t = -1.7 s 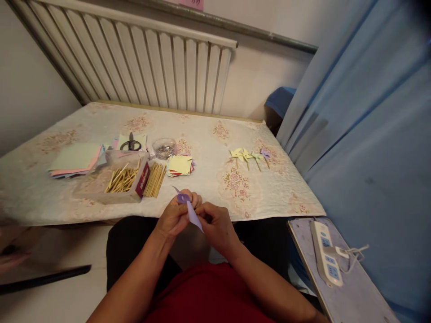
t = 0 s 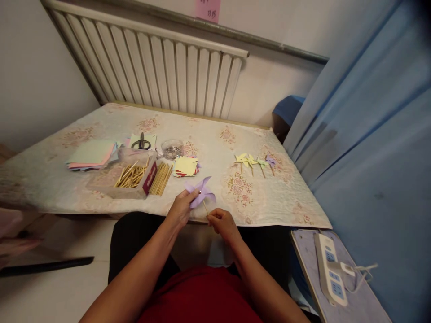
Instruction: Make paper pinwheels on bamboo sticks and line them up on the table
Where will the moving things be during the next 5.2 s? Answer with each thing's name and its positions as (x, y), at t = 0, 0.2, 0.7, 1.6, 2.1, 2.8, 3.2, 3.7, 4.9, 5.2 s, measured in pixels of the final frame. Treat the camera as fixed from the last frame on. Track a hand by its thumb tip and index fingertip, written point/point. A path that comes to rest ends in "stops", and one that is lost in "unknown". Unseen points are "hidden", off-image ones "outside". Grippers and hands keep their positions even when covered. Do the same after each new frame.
left hand: (201, 190)/(199, 192) (192, 186)/(196, 193) (202, 199)/(199, 202) (194, 199)/(196, 191) (197, 201)/(196, 198) (195, 203)/(196, 201) (196, 205)/(196, 201) (198, 205)/(196, 203) (197, 203)/(196, 199) (196, 203)/(196, 198)

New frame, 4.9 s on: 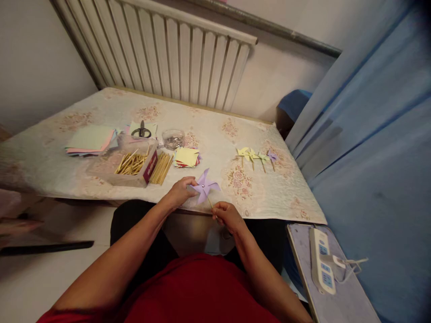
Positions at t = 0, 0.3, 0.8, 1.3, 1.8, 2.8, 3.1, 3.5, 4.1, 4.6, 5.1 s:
purple paper pinwheel on a bamboo stick: (203, 188) (203, 187) (207, 186) (216, 180) (226, 171) stops
left hand: (197, 193)/(197, 189) (196, 193)/(196, 189) (185, 188)/(186, 188) (184, 183)/(184, 184) (185, 182)/(184, 184) (185, 182)/(184, 183) (185, 182)/(184, 183) (185, 182)/(184, 183) (184, 182)/(184, 183) (185, 182)/(184, 183) (195, 183)/(197, 183)
right hand: (212, 210)/(214, 213) (212, 209)/(214, 212) (215, 208)/(215, 210) (221, 201)/(222, 204) (231, 189)/(230, 193) stops

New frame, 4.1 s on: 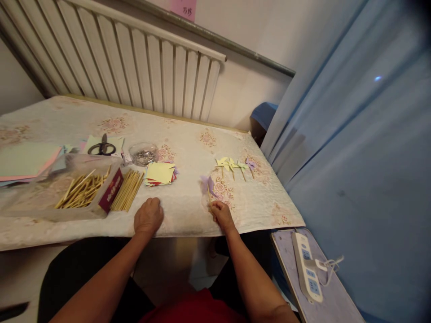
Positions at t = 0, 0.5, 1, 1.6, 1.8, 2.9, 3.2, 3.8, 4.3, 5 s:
left hand: (158, 205)/(158, 206) (159, 205)/(158, 206) (172, 204)/(174, 203) (199, 205)/(202, 197) (203, 205)/(205, 199) (205, 205)/(208, 204) (198, 205)/(200, 201) (186, 196)/(182, 188) (200, 205)/(201, 204) (209, 198)/(209, 203)

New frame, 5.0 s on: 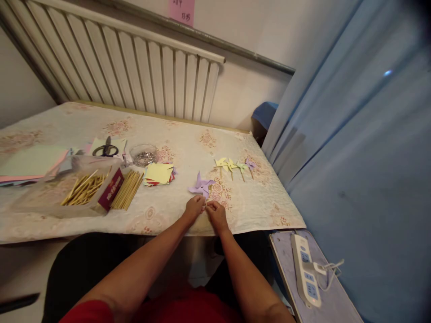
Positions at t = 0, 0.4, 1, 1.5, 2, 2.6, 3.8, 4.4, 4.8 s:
purple paper pinwheel on a bamboo stick: (201, 187) (201, 187) (201, 187) (201, 186) (202, 185) (203, 184) (210, 160) stops
left hand: (205, 198)/(205, 203) (205, 198)/(204, 202) (205, 198)/(202, 203) (205, 198)/(202, 203) (186, 198)/(185, 201) stops
right hand: (207, 207)/(205, 207) (206, 207)/(205, 206) (207, 207)/(206, 206) (207, 207)/(205, 206) (208, 206)/(206, 205) (208, 204)/(207, 203) (219, 175)/(219, 175) (222, 178)/(223, 179) (222, 177)/(222, 179)

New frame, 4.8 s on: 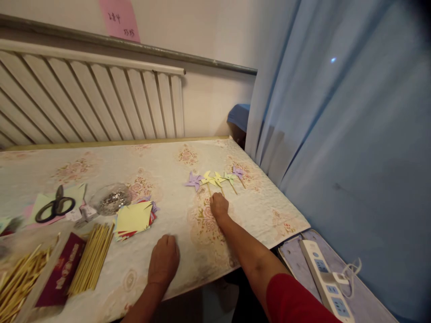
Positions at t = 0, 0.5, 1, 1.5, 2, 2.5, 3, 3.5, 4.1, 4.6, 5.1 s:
left hand: (174, 243)/(175, 246) (174, 243)/(175, 247) (174, 242)/(175, 245) (174, 242)/(175, 246) (174, 242)/(175, 246) (174, 243)/(175, 246) (174, 243)/(175, 246) (174, 244)/(175, 246) (173, 245)/(175, 247) (173, 247)/(176, 246) (166, 258)/(172, 256)
right hand: (213, 198)/(214, 199) (226, 198)/(227, 199) (227, 196)/(228, 196) (237, 194)/(237, 195) (237, 193)/(237, 195) (204, 201)/(206, 201) (200, 197)/(202, 197) (199, 198)/(201, 198) (199, 198)/(201, 198) (199, 210)/(201, 212) (194, 236)/(196, 241)

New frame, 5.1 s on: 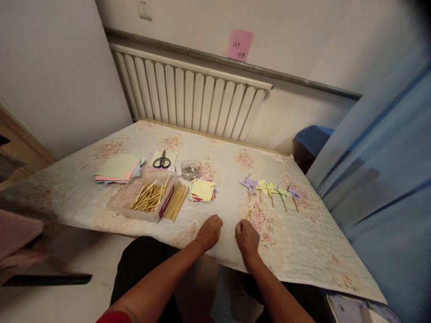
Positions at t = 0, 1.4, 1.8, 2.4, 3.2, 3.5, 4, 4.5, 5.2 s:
yellow paper square with diagonal cuts: (203, 189) (200, 186) (200, 188) (200, 187) (225, 191) (230, 196) (219, 232) (215, 234) (215, 237)
right hand: (241, 224)/(241, 229) (198, 197)/(199, 192) (198, 196)/(200, 195) (207, 186)/(205, 191) (230, 189)/(234, 193) (237, 196)/(236, 199) (225, 248)/(220, 239) (217, 218)/(219, 207) (216, 220)/(221, 208)

